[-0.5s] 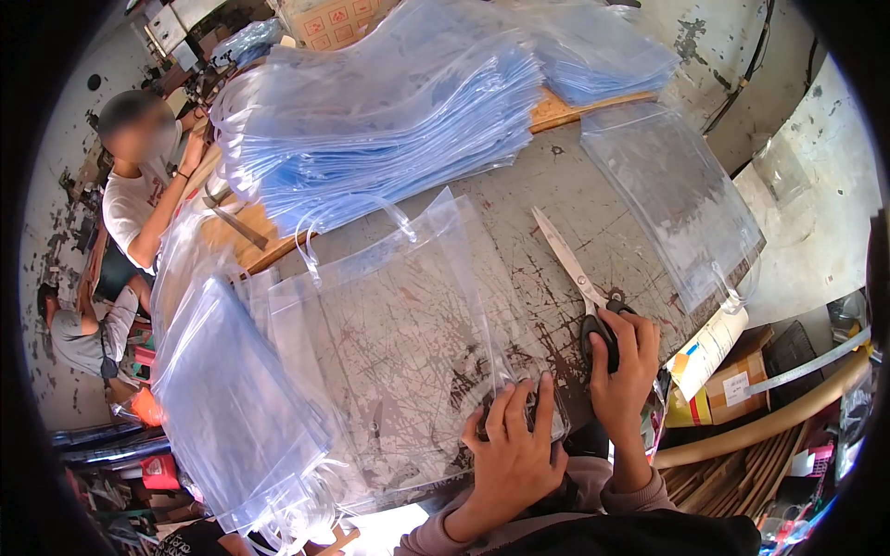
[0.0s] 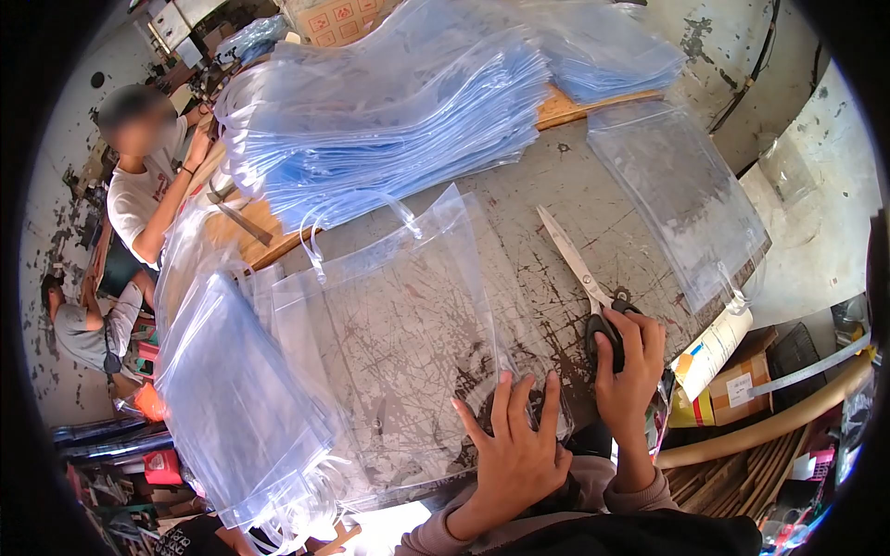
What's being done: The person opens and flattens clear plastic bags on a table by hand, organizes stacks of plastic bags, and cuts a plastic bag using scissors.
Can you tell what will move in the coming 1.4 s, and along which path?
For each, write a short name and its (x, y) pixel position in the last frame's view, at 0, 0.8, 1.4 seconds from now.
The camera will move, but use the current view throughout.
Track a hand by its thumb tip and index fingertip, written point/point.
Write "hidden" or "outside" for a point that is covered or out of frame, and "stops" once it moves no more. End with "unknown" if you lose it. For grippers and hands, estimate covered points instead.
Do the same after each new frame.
black-handled scissors: (602, 338) (606, 422) (591, 422)
left hand: (560, 445)/(554, 383) (552, 471)/(549, 413) (562, 462)/(568, 407)

